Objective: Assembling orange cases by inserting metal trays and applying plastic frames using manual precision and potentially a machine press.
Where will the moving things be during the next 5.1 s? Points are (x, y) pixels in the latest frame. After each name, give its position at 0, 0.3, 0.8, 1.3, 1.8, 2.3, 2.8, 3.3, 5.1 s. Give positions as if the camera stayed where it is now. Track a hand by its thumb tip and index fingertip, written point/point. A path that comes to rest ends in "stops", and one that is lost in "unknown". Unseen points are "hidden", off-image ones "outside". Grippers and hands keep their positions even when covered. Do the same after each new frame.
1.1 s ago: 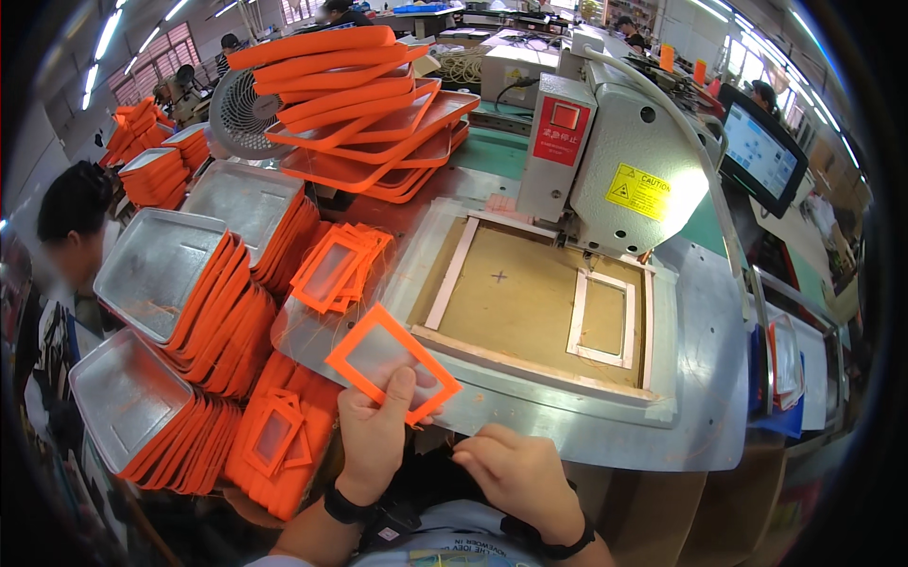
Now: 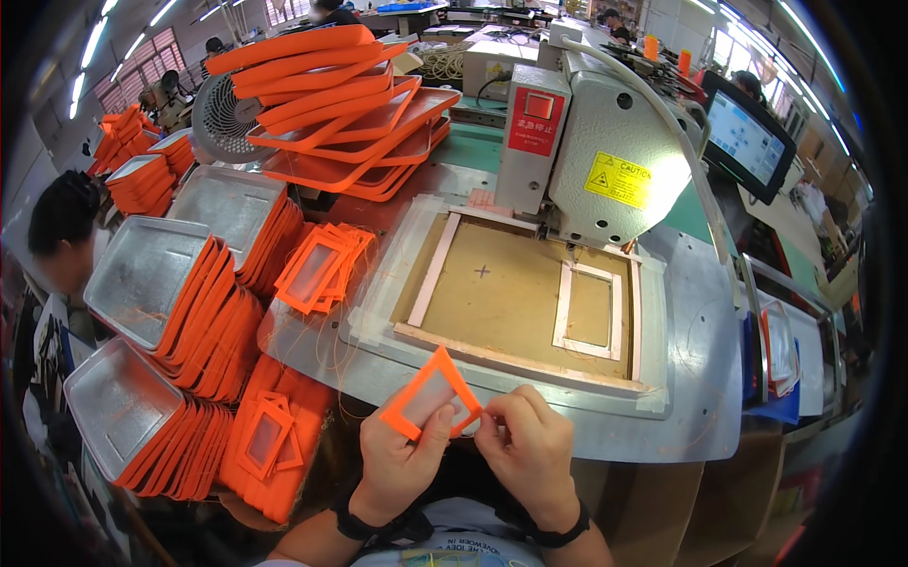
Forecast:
small orange frame with clear window: (431, 398) (421, 387) (427, 395) (406, 380) (411, 367) (427, 389) (390, 365) (427, 409) (434, 412)
left hand: (443, 406)/(446, 389) (435, 398)/(441, 381) (440, 407)/(447, 388) (419, 392)/(435, 372) (402, 373)/(434, 337) (447, 400)/(466, 405) (409, 374)/(430, 386) (453, 412)/(462, 402) (462, 410)/(469, 401)
right hand: (488, 414)/(495, 411) (484, 417)/(492, 416) (485, 416)/(491, 410) (509, 398)/(516, 403) (452, 428)/(460, 422) (519, 405)/(524, 413) (513, 449)/(506, 462) (479, 413)/(484, 406) (479, 413)/(492, 415)

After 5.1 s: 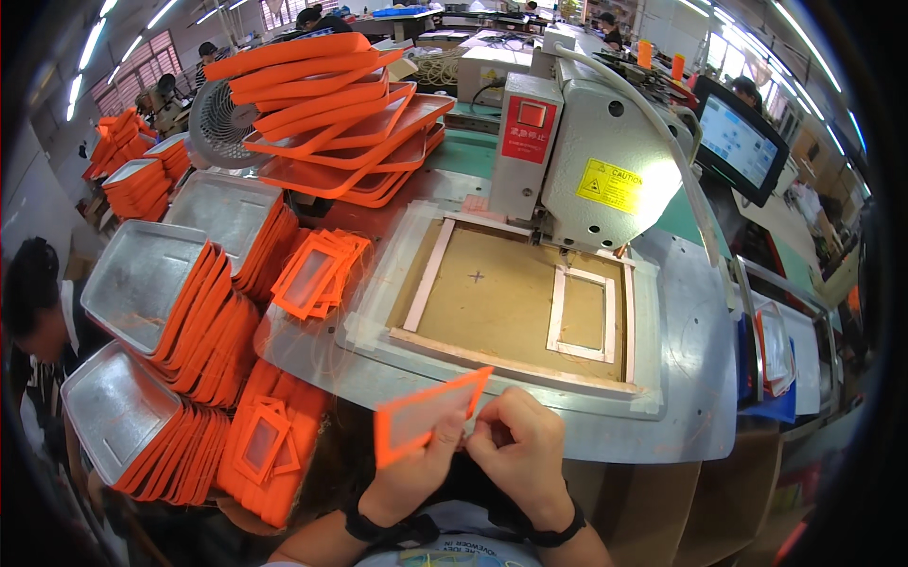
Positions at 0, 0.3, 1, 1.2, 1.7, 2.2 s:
small orange frame with clear window: (430, 415) (406, 388) (405, 379) (396, 370) (412, 380) (467, 438)
left hand: (457, 413)/(464, 404) (431, 396)/(450, 407) (424, 391)/(456, 381) (408, 377)/(445, 370) (426, 388)/(457, 379) (453, 416)/(470, 376)
right hand: (474, 416)/(487, 418) (476, 416)/(484, 414) (498, 415)/(508, 419) (500, 415)/(509, 419) (463, 418)/(468, 415) (517, 401)/(515, 386)

